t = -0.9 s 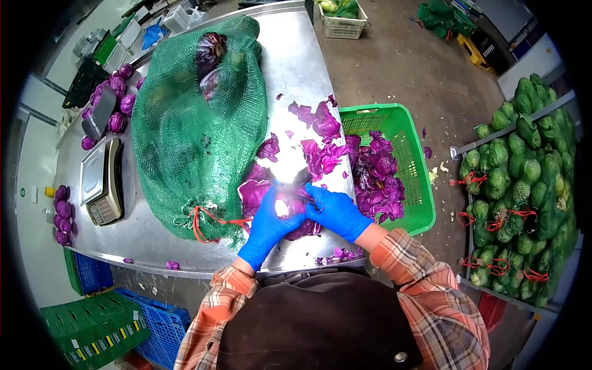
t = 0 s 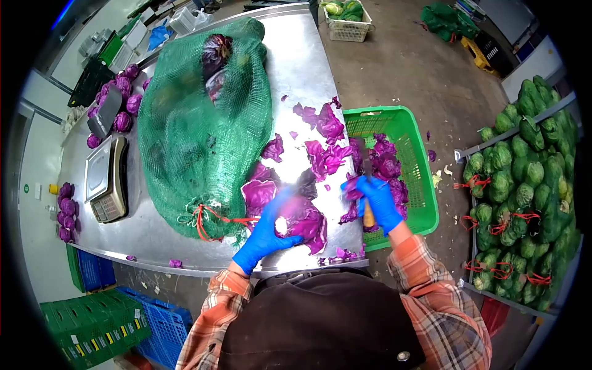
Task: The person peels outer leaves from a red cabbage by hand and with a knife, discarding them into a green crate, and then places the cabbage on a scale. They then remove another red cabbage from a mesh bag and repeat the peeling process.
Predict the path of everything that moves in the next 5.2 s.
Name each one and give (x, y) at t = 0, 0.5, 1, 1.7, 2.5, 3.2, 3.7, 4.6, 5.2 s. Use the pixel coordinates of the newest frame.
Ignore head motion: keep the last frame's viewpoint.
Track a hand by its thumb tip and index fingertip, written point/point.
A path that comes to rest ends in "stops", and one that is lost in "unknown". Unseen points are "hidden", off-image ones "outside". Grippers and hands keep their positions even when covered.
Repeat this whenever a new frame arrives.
red cabbage head: (296, 217) (288, 223) (282, 223) (280, 228) (286, 244) (291, 243) (293, 250) (298, 252) (310, 252)
wooden-handled knife: (367, 196) (333, 195) (307, 210) (329, 210) (313, 216) (321, 217) (320, 221) (317, 232) (312, 235)
large purple cabbage leaf: hidden hidden (305, 235) (324, 233) (332, 220) (339, 209) stops
small purple cabbage leaf: hidden (329, 216) (335, 180) stops
left hand: (302, 241)/(286, 190) (290, 248)/(273, 198) (288, 237)/(271, 197) (260, 227)/(264, 209) (262, 241)/(275, 217) (292, 259)/(284, 217) (294, 269)/(285, 224) (300, 269)/(296, 223) (313, 267)/(304, 221)
right hand: (351, 184)/(347, 183) (327, 208)/(318, 203) (297, 218)/(296, 209) (324, 223)/(315, 213) (307, 223)/(299, 216) (311, 237)/(307, 222) (313, 244)/(309, 230) (316, 255)/(310, 243) (316, 254)/(317, 233)

